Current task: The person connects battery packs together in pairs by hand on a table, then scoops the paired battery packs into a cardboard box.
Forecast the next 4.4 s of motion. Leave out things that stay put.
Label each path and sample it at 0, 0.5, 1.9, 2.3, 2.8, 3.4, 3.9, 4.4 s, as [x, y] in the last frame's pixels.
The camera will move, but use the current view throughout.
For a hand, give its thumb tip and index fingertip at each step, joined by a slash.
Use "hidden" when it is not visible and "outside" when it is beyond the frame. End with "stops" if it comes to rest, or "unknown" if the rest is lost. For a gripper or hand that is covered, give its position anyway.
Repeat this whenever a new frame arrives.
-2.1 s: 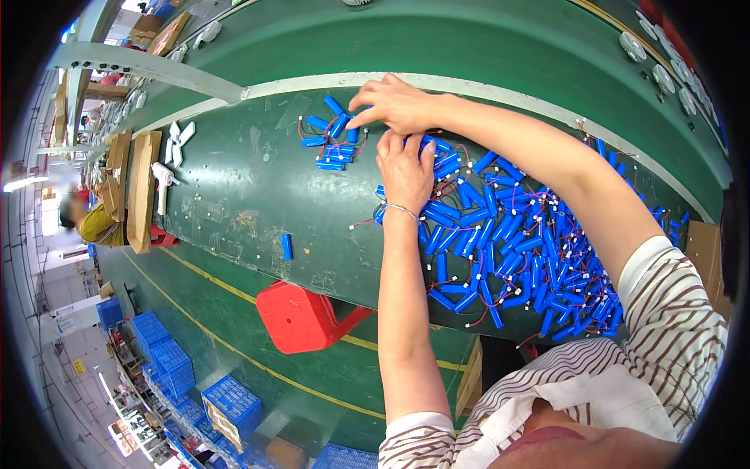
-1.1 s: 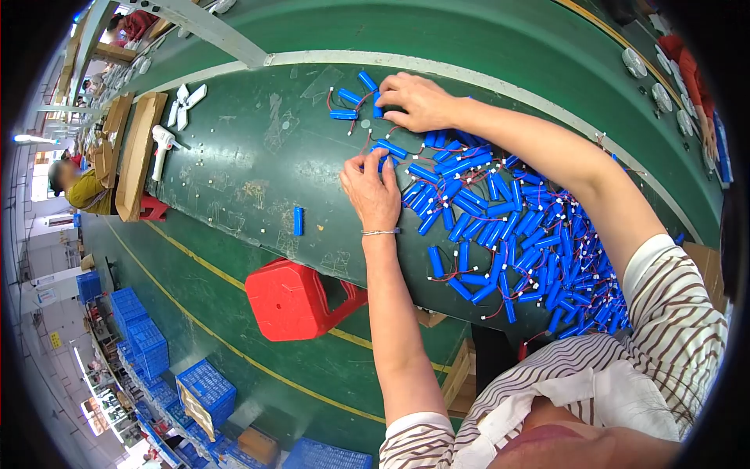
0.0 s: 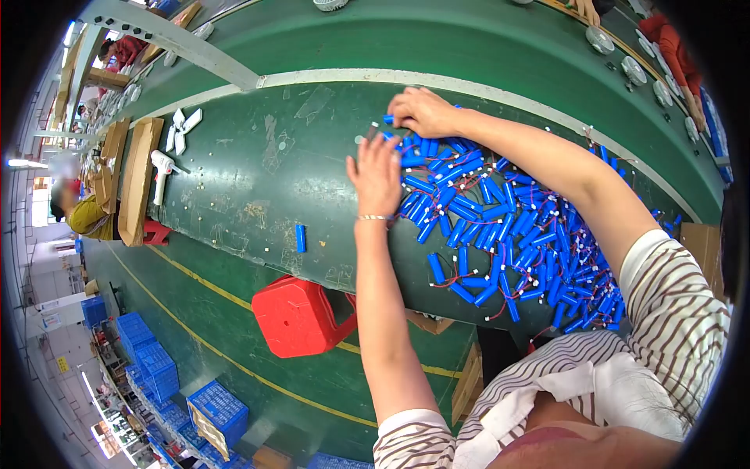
pile of blue battery packs: [516, 223] [547, 242] [574, 222] [560, 223] [560, 223] [560, 223] [570, 227] [594, 242]
left hand: [392, 155]/[392, 136] [475, 306]/[419, 260] [592, 315]/[604, 291] unknown
right hand: [401, 124]/[396, 125] [515, 163]/[500, 152] [602, 301]/[600, 305] unknown

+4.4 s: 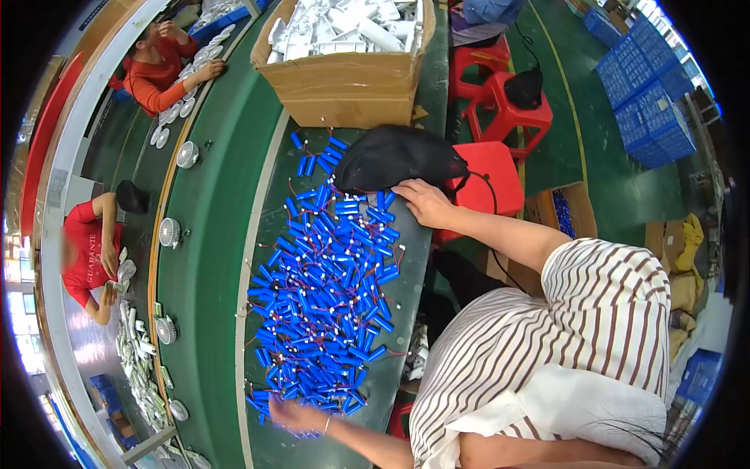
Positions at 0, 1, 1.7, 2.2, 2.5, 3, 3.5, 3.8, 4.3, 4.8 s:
pile of blue battery packs: [326, 293] [314, 307] stops
open cardboard box with flaps: [513, 270] [513, 270] [513, 270] [513, 270] [513, 270] [517, 275] [520, 280] [471, 337] [431, 362] [424, 355]
left hand: [292, 402]/[281, 398] [291, 384]/[277, 385] [298, 414]/[291, 421] [397, 338]/[370, 339] [421, 318]/[390, 312] unknown
right hand: [409, 202]/[398, 189] [294, 185]/[293, 165] [366, 298]/[357, 295] [553, 275]/[552, 274] [532, 286]/[535, 287] unknown

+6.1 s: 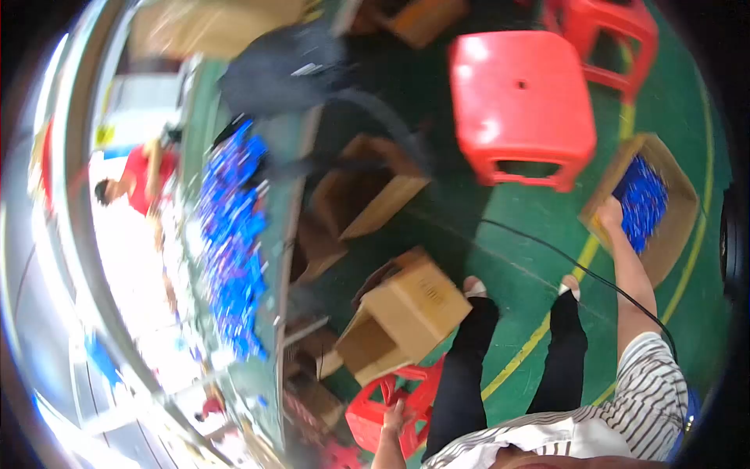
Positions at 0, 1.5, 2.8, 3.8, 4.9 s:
pile of blue battery packs: [232, 234] [232, 234] [236, 250] [247, 260] [229, 281]
open cardboard box with flaps: [401, 319] [357, 308] [365, 293] [348, 323] [337, 320]
cardboard box with orange tape holding batteries: [642, 209] [463, 250] [463, 250] [463, 250] hidden
left hand: [399, 397]/[406, 399] [325, 365]/[326, 352] [337, 342]/[364, 327] [325, 371]/[339, 352] [309, 358]/[319, 342]
right hand: [596, 198]/[597, 200] [164, 223]/[172, 217] [223, 159]/[231, 146] [206, 171]/[210, 164] [226, 245]/[216, 234]

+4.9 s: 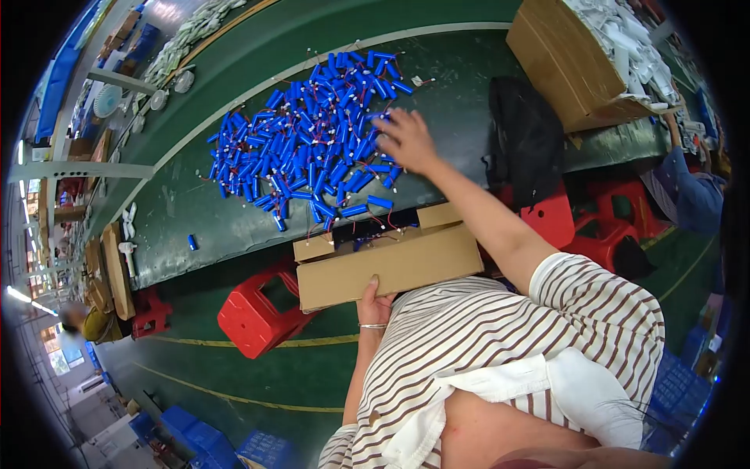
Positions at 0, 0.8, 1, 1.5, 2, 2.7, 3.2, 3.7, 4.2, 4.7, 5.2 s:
pile of blue battery packs: [311, 141] [295, 139] [289, 146] [284, 150] [282, 145] [273, 162] [267, 157] [255, 149] [262, 184] [228, 176] [247, 183]
open cardboard box with flaps: [387, 256] [358, 266] [349, 264] [357, 263] [352, 262] [358, 262] [349, 265] [338, 267] [338, 266] [332, 268] [328, 266]
left hand: [375, 276]/[375, 265] [350, 288]/[345, 280] [341, 281]/[339, 271] [348, 278]/[343, 268] [350, 283]/[337, 273] [353, 279]/[344, 270] [352, 284]/[343, 277] [338, 289]/[328, 283] [338, 283]/[327, 277] [338, 287]/[331, 278] [332, 285]/[331, 282]
right hand: [379, 142]/[376, 122] [364, 72]/[360, 61] [350, 126]/[346, 111] [327, 244]/[315, 219] [324, 50]/[322, 35] [333, 223]/[323, 209] [273, 246]/[262, 237] [264, 98]/[253, 81] [291, 181]/[284, 170] [321, 260]/[317, 250] [233, 211]/[231, 203]

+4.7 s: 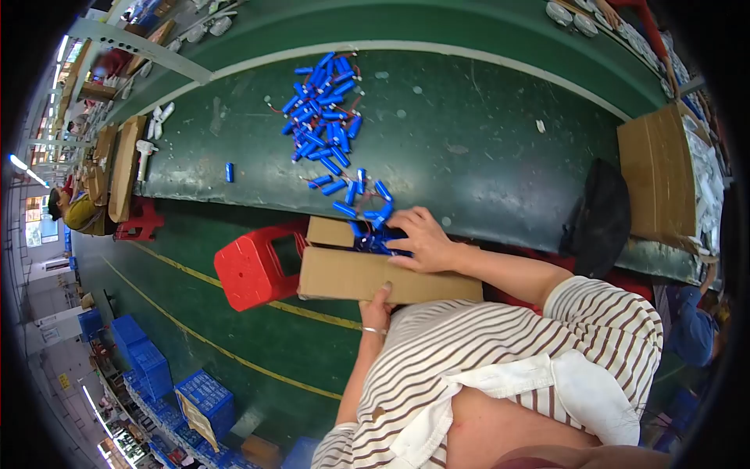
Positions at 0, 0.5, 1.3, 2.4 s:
pile of blue battery packs: [326, 123] [332, 138] [318, 63] [418, 241]
open cardboard box with flaps: [387, 264] [383, 259] [382, 260] [403, 278]
left hand: [388, 286]/[379, 273] [381, 282]/[378, 277] [387, 284]/[385, 281] [401, 298]/[391, 288]
right hand: [395, 258]/[395, 246] [305, 162]/[303, 150] [323, 162]/[315, 149] [381, 269]/[374, 264]

